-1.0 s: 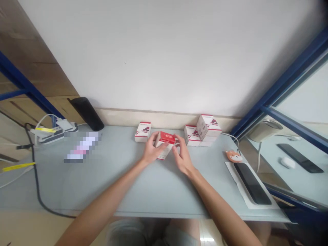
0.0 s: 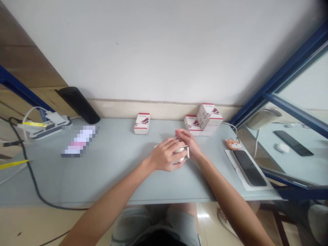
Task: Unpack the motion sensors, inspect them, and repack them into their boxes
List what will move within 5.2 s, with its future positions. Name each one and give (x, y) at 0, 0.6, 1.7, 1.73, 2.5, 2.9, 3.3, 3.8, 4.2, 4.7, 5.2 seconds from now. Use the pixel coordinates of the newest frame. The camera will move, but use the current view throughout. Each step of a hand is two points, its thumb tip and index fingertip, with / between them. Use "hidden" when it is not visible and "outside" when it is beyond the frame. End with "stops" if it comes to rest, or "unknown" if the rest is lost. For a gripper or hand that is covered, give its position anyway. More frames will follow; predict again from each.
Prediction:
white and red sensor box: (180, 151) (171, 141) (172, 137) (172, 137) (160, 136) stops
white motion sensor: hidden hidden (183, 129) (183, 129) (183, 136) (188, 140) (177, 136) (178, 143) (177, 139) (176, 140) (173, 140)
clear plastic bag: hidden hidden (185, 128) (186, 128) (186, 135) (190, 136) (178, 122) (176, 126) (179, 121) (175, 124) (173, 126)
left hand: (181, 160)/(186, 156) (177, 146)/(170, 140) (170, 143)/(168, 122) (171, 143)/(167, 121) (181, 144)/(176, 133) (184, 148)/(186, 144) (182, 149)/(182, 140) (179, 157)/(182, 142) (178, 148)/(180, 141) (178, 144)/(180, 139) (169, 133)/(179, 136)
right hand: (179, 133)/(177, 133) (182, 134)/(180, 131) (193, 127)/(191, 128) (194, 126)/(192, 128) (196, 126)/(194, 131) (200, 122)/(199, 125) (189, 109)/(189, 114) (187, 120)/(188, 119) (184, 122)/(181, 117) (186, 118)/(178, 122) (180, 121)/(171, 129)

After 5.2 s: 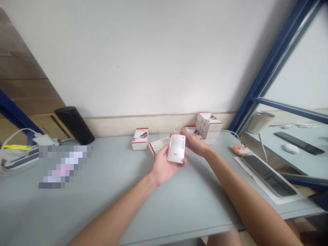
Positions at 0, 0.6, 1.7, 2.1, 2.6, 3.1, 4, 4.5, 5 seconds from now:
white motion sensor: (176, 148) (187, 157) (177, 166) (176, 164) (170, 160) (165, 157) (165, 154) (171, 157) (174, 163)
left hand: (171, 141)/(182, 144) (180, 154)/(192, 157) (172, 158)/(183, 164) (171, 158)/(182, 159) (165, 155)/(174, 153) (161, 151)/(171, 152) (159, 145)/(170, 148) (166, 149)/(179, 156) (170, 152)/(181, 164)
right hand: (181, 127)/(173, 138) (212, 111)/(202, 123) (233, 113)/(224, 117) (218, 113)/(210, 121) (187, 125)/(181, 135) (174, 137)/(167, 137) (174, 133)/(169, 143) (202, 114)/(203, 119) (225, 107)/(224, 115)

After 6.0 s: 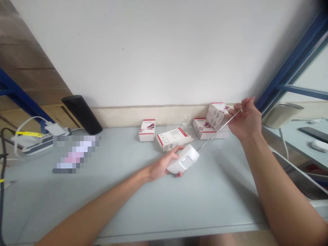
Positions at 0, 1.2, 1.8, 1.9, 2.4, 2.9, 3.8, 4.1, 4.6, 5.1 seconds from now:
white motion sensor: (183, 159) (174, 150) (171, 148) (170, 146) (172, 148) stops
clear plastic bag: (186, 122) (186, 122) (186, 122) (186, 122) (186, 126) (191, 121) (198, 123) (198, 125) (189, 129) (188, 130)
left hand: (180, 155)/(189, 151) (169, 147)/(178, 143) (164, 144)/(176, 141) (164, 144)/(175, 142) (166, 144)/(178, 144) (168, 145)/(177, 142) (167, 144)/(177, 144) (167, 144)/(178, 144) (167, 144)/(178, 145) (169, 143)/(179, 142)
right hand: (249, 94)/(245, 102) (193, 117)/(192, 125) (182, 128)/(178, 135) (181, 129)/(175, 132) (189, 120)/(187, 119) (188, 114)/(189, 115) (215, 118)/(210, 116) (211, 121)/(209, 116) (200, 126)/(195, 121) (185, 135)/(181, 134)

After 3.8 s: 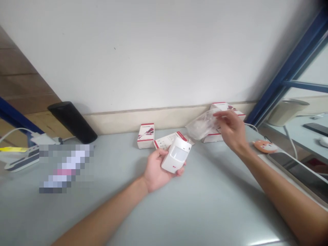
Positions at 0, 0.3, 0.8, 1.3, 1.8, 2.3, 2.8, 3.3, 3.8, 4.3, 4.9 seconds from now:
white motion sensor: (176, 155) (176, 155) (176, 155) (176, 156) (178, 156) (180, 156) (178, 153) (176, 151) (181, 149) (185, 147) (187, 150)
clear plastic bag: (202, 125) (202, 128) (193, 133) (192, 134) (199, 129) (194, 133) (188, 130) (188, 127) (184, 135) (189, 141) (187, 146)
left hand: (169, 152)/(180, 150) (170, 152)/(181, 151) (169, 152)/(182, 152) (171, 150)/(183, 148) (174, 151)/(180, 138) (177, 150)/(175, 139) (174, 149)/(176, 143) (171, 148)/(171, 142) (177, 152)/(177, 144) (183, 157)/(183, 149) (187, 164)/(183, 147)
right hand: (220, 120)/(214, 118) (216, 123)/(213, 118) (204, 129)/(198, 123) (189, 141)/(185, 139) (192, 137)/(189, 137) (191, 140)/(187, 141) (191, 141)/(187, 139) (184, 140)/(181, 144) (185, 145)/(182, 139) (189, 159)/(185, 151) (191, 170)/(183, 156)

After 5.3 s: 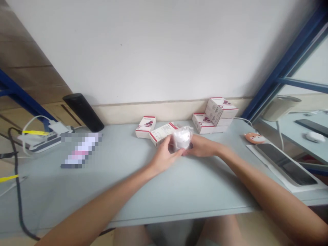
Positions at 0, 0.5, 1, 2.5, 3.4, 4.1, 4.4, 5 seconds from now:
white and red sensor box: (162, 133) (162, 133) (162, 133) (162, 133) (162, 133) (162, 133) (162, 133) (176, 141)
white motion sensor: (182, 139) (170, 129) (167, 129) (176, 135) (175, 129) (172, 130) (191, 114) (187, 121)
clear plastic bag: (182, 137) (170, 129) (169, 129) (176, 135) (173, 129) (169, 129) (190, 112) (187, 119)
left hand: (186, 149)/(181, 138) (167, 129)/(167, 126) (169, 132)/(166, 124) (175, 141)/(171, 128) (165, 131)/(172, 134) (167, 126)/(160, 148) (174, 133)/(170, 120) (173, 147)/(178, 141)
right hand: (184, 154)/(178, 146) (190, 122)/(189, 125) (184, 127)/(186, 124) (187, 125)/(190, 130) (186, 126)/(187, 131) (176, 144)/(178, 125) (188, 126)/(195, 115) (186, 131)/(191, 122)

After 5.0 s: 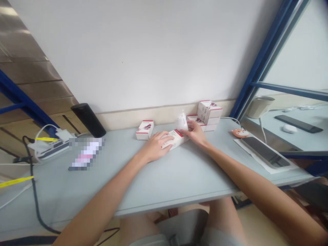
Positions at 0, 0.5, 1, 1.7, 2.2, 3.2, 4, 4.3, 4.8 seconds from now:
white and red sensor box: (173, 139) (172, 135) (173, 141) (176, 140) (176, 142) (169, 135) (157, 126) (157, 128) (158, 129)
white motion sensor: (181, 122) (185, 115) (177, 121) hidden hidden hidden hidden hidden hidden
clear plastic bag: (181, 120) (186, 113) (177, 117) hidden hidden hidden hidden hidden hidden
left hand: (170, 145)/(174, 140) (174, 146)/(175, 135) (175, 142)/(167, 125) (177, 144)/(164, 124) (177, 145)/(174, 132) (166, 134)/(160, 128) (152, 140)/(153, 125) (151, 137)/(154, 128) (152, 137)/(153, 129)
right hand: (181, 131)/(185, 124) (184, 123)/(187, 120) (180, 133)/(181, 124) (185, 130)/(183, 123) (184, 130)/(180, 128) (176, 141)/(177, 120) (160, 139)/(153, 131) (165, 135)/(160, 128) (176, 128)/(171, 123)

